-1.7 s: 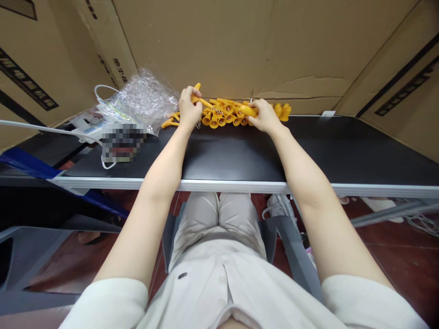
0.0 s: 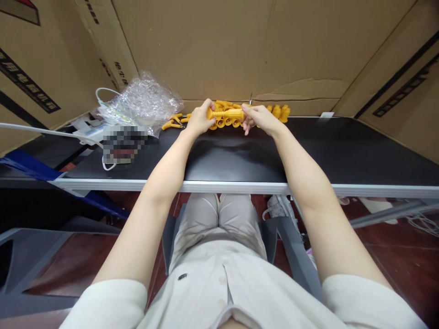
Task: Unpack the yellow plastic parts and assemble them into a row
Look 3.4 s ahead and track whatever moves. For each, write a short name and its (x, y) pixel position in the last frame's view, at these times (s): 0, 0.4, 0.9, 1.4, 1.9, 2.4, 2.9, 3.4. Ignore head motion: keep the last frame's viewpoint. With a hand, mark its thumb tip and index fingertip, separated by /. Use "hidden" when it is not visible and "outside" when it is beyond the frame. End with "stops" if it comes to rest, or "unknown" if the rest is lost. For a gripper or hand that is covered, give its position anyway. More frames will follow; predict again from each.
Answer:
right hand: (238, 102)/(238, 122) (235, 107)/(236, 114) (234, 105)/(240, 117) (238, 98)/(238, 122) (232, 114)/(237, 103) (231, 115)/(236, 109) (232, 110)/(236, 111) (232, 107)/(237, 112)

